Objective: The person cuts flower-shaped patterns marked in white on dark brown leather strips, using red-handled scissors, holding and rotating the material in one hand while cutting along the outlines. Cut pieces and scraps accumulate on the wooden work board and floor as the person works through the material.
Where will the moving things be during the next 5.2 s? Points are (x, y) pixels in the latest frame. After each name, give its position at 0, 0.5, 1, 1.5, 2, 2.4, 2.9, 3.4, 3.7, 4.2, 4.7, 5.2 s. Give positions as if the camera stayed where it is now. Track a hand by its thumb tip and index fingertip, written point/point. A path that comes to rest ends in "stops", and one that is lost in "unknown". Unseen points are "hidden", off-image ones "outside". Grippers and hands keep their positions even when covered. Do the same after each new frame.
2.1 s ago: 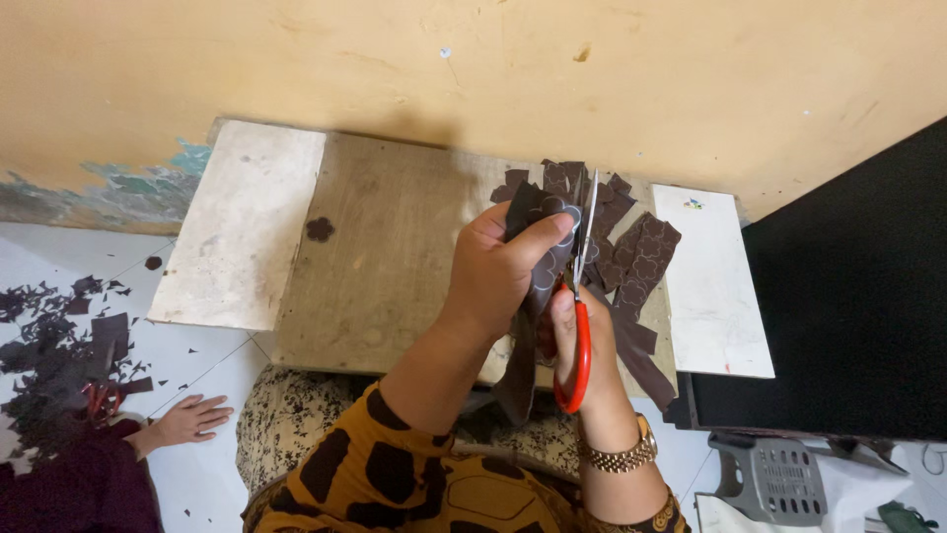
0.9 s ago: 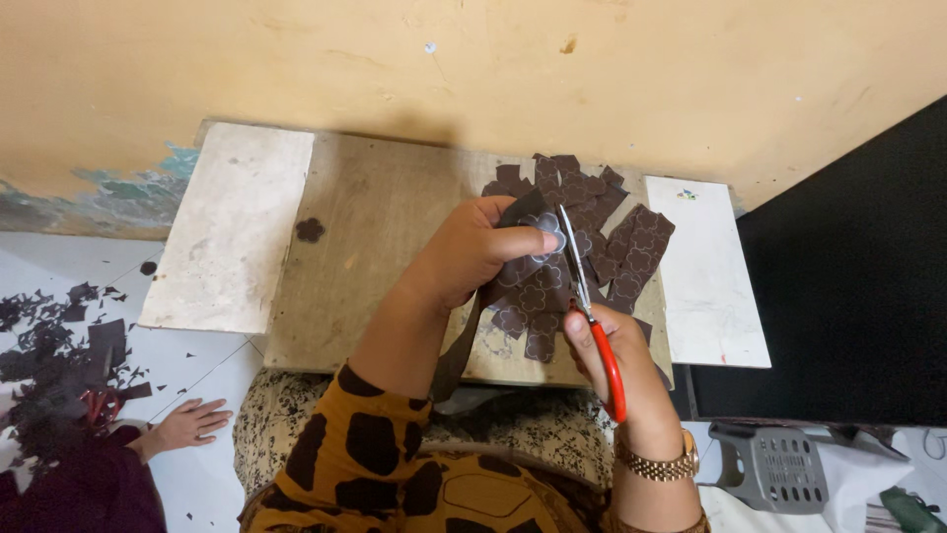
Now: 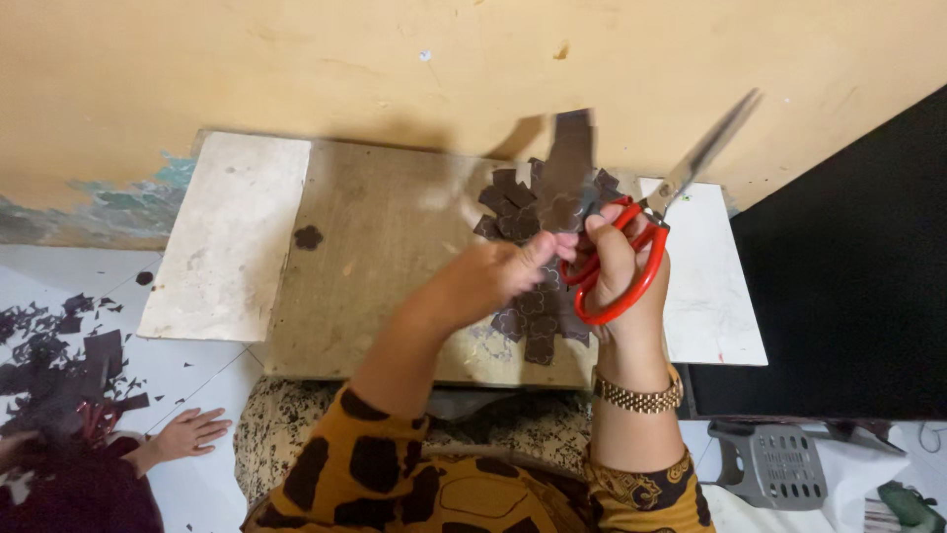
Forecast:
red-handled scissors: (654, 212) (633, 263) (560, 296) (564, 293) (563, 293) (559, 300) (560, 304) (562, 306) (563, 306) (563, 307) (558, 314) (551, 323)
brown leather strip with flower outlines: (565, 200) (533, 215) (528, 205) (530, 204) (525, 201) (512, 202) (519, 207) (521, 211) (523, 211) (524, 212) (514, 216) (506, 220)
left hand: (560, 249)/(550, 264) (545, 234)/(553, 226) (536, 218)/(544, 208) (543, 222)/(548, 217) (537, 219)/(540, 213) (527, 225)/(532, 211) (531, 243)/(541, 219) (534, 252)/(545, 235) (536, 249)/(547, 231) (536, 249)/(548, 230) (523, 258)/(531, 242) (511, 274)/(515, 257)
right hand: (600, 218)/(604, 213) (580, 263)/(573, 273) (534, 304)/(521, 308) (550, 299)/(527, 316) (550, 300)/(534, 328) (542, 308)/(542, 336) (548, 317)/(536, 335) (551, 320)/(543, 340) (553, 321)/(536, 330) (550, 315)/(537, 333) (551, 329)/(549, 355) (540, 339)/(550, 365)

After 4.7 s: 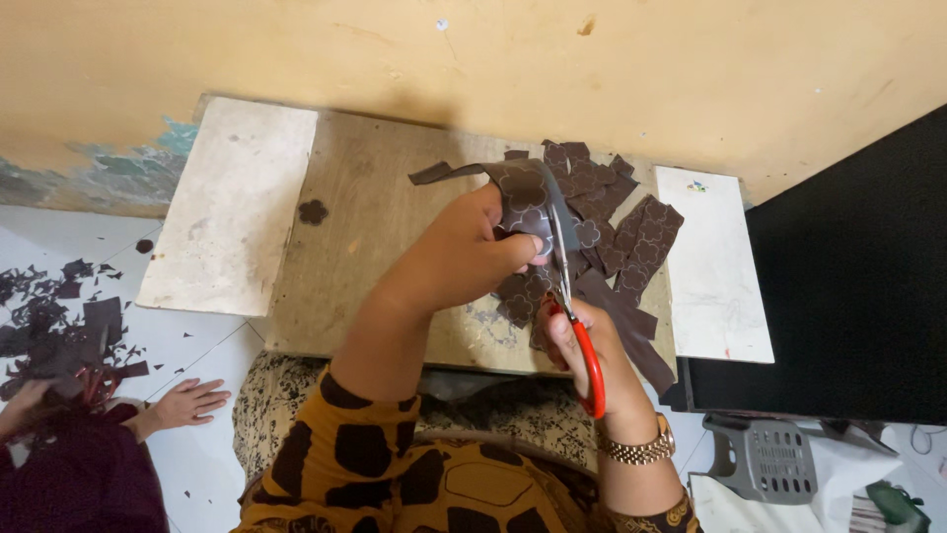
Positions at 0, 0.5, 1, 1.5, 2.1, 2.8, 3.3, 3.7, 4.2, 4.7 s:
red-handled scissors: (565, 302) (557, 311) (562, 309) (580, 304) (598, 296) (594, 294) (587, 302) (584, 301) (582, 304) (573, 309)
brown leather strip with flower outlines: (527, 200) (518, 203) (527, 208) (540, 206) (557, 205) (556, 210) (539, 209) (533, 206) (531, 214) (532, 196)
left hand: (534, 243)/(543, 227) (521, 259)/(525, 242) (532, 258)/(543, 243) (556, 254)/(566, 222) (578, 245)/(588, 221) (575, 239)/(579, 219) (560, 237)/(571, 225) (561, 239)/(569, 229) (555, 243)/(566, 226) (549, 250)/(567, 210)
right hand: (557, 317)/(553, 343) (545, 327)/(554, 353) (554, 331)/(549, 347) (578, 321)/(558, 348) (595, 308)/(562, 315) (583, 303)/(570, 329) (580, 321)/(562, 331) (577, 317)/(562, 333) (577, 322)/(562, 340) (569, 336)/(554, 350)

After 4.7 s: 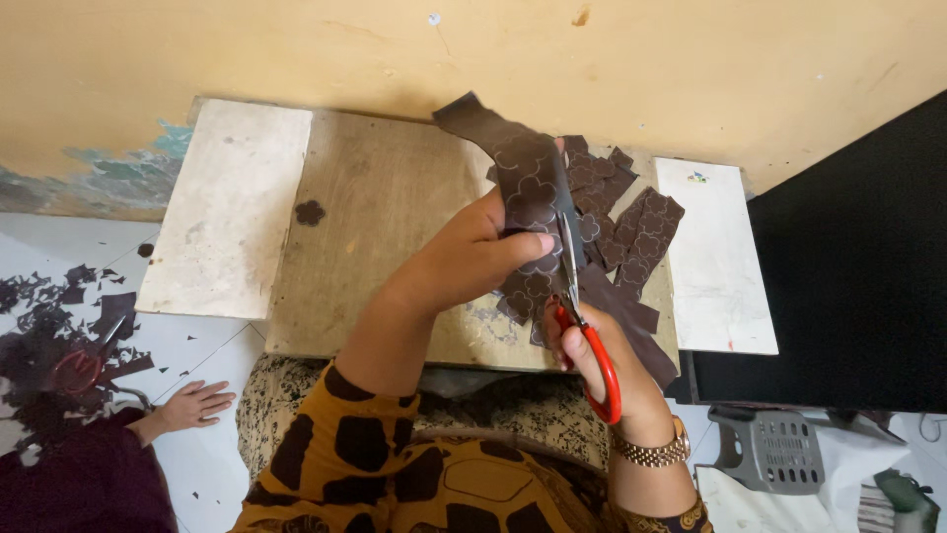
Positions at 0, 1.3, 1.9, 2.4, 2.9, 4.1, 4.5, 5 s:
brown leather strip with flower outlines: (530, 192) (532, 182) (535, 182) (531, 186) (561, 195) (555, 189) (550, 191) (542, 203)
left hand: (547, 246)/(566, 206) (547, 249)/(555, 219) (552, 247)/(565, 218) (539, 258)/(552, 224) (566, 231)/(562, 210) (553, 215)/(559, 214) (551, 224)/(552, 226) (546, 232)/(542, 238)
right hand: (570, 333)/(556, 346) (563, 323)/(554, 343) (573, 326)/(552, 343) (559, 336)/(565, 349) (563, 301)/(558, 325) (565, 300)/(549, 325) (562, 304)/(542, 321) (564, 312)/(555, 337)

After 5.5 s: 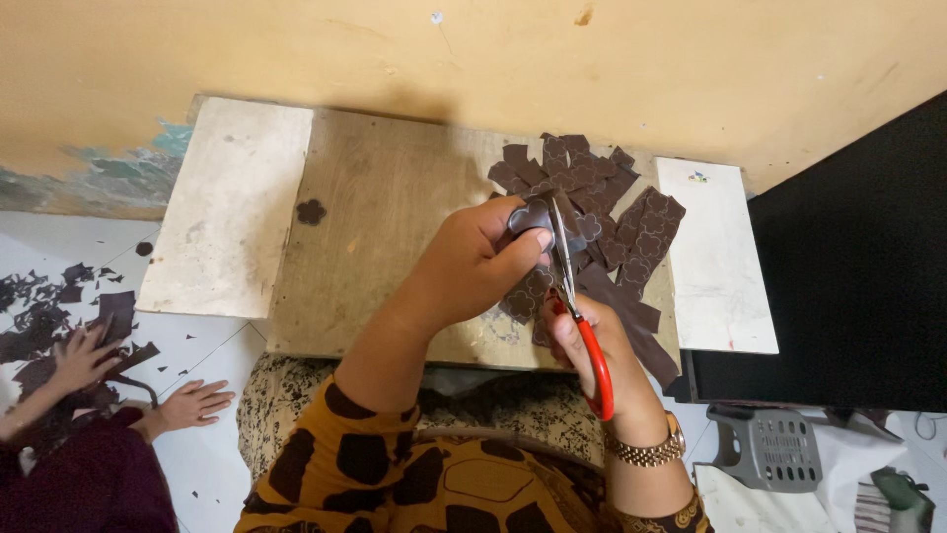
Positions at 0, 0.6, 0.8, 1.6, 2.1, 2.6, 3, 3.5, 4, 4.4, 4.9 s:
brown leather strip with flower outlines: (536, 216) (540, 226) (537, 229) (542, 206) (537, 215) (540, 219) (544, 215) (549, 213) stops
left hand: (542, 239)/(541, 248) (548, 246)/(541, 260) (543, 246)/(529, 245) (532, 222)/(536, 185) (536, 229)/(531, 220) (544, 236)/(536, 231) (541, 236)/(532, 231) (547, 231)/(534, 227) (546, 231)/(552, 210) (550, 230)/(550, 219) (550, 231)/(543, 224)
right hand: (562, 319)/(553, 340) (566, 327)/(549, 338) (568, 323)/(555, 342) (597, 295)/(554, 344) (576, 298)/(543, 334) (568, 328)/(553, 336) (580, 322)/(547, 332) (576, 318)/(544, 316) (575, 312)/(545, 320) (575, 316)/(550, 323) (572, 310)/(553, 321)

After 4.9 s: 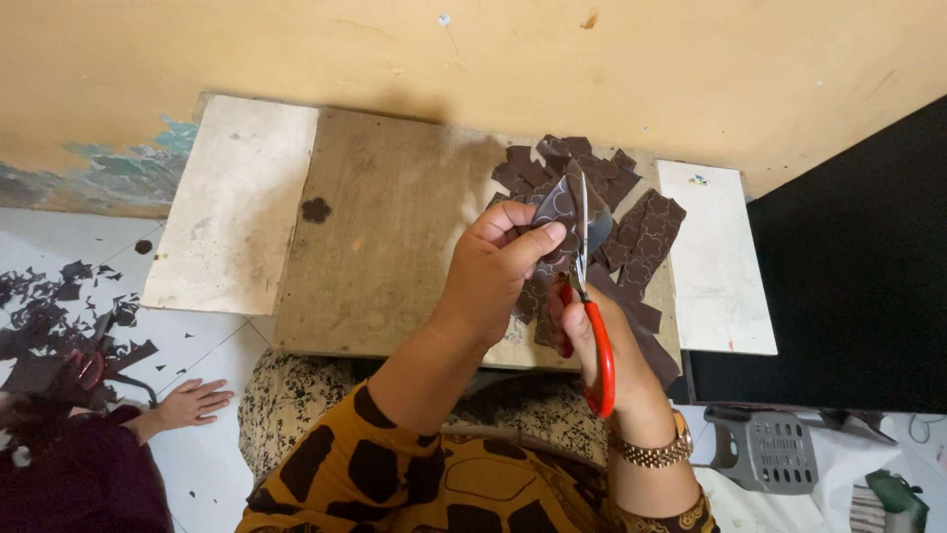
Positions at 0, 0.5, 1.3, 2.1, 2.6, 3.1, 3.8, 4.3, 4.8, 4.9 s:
red-handled scissors: (580, 284) (580, 288) (588, 291) (580, 284) (572, 282) (576, 297) (602, 320) (605, 305) (585, 308) (582, 317)
brown leather strip with flower outlines: (558, 212) (558, 216) (552, 206) (555, 206) (549, 208) (514, 198) (500, 196) (551, 221) (539, 217) (534, 214)
left hand: (554, 231)/(547, 224) (552, 232)/(553, 213) (552, 231)/(547, 216) (552, 226)/(540, 218) (546, 231)/(534, 224) (502, 203)/(494, 193) (485, 189)/(484, 172) (555, 229)/(550, 213) (549, 225)/(545, 212) (539, 220)/(541, 207)
right hand: (576, 308)/(556, 320) (580, 313)/(553, 334) (597, 318)/(567, 342) (577, 295)/(557, 330) (577, 304)/(537, 333) (601, 317)/(557, 357) (619, 338)/(594, 372) (628, 339)/(570, 351) (579, 342)/(566, 338) (577, 347)/(575, 360)

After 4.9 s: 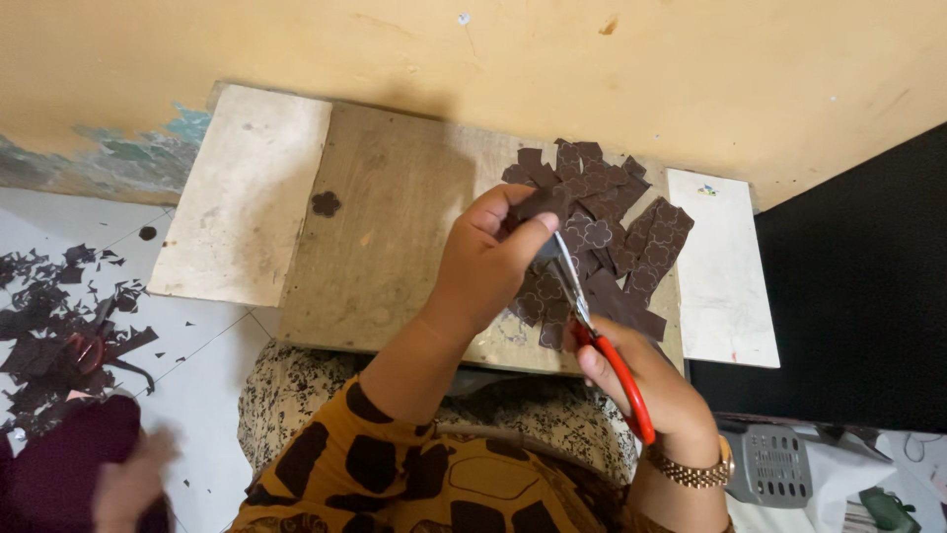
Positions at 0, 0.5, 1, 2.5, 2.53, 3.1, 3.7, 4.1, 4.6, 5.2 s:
red-handled scissors: (586, 321) (642, 328) (626, 281) (647, 250) (648, 249) (660, 241) (615, 256) (660, 187) (633, 219) (665, 234)
brown leather strip with flower outlines: (543, 216) (540, 239) (550, 277) (509, 206) (507, 202) (492, 207) (522, 254) (547, 238) (541, 241) (496, 190)
left hand: (548, 223)/(550, 210) (526, 200)/(533, 194) (540, 214)/(551, 210) (537, 219)/(551, 197) (536, 217)/(550, 195) (507, 203)/(516, 160) (543, 226)/(550, 217) (552, 253)/(557, 244) (549, 252)/(533, 230) (539, 235)/(550, 226)
right hand: (580, 352)/(577, 364) (672, 365)/(616, 374) (562, 299)/(584, 293) (590, 264)/(609, 253) (589, 263)/(607, 253) (600, 255)/(623, 246) (573, 268)/(575, 271) (589, 212)/(602, 195) (575, 240)/(581, 232) (598, 237)/(605, 228)

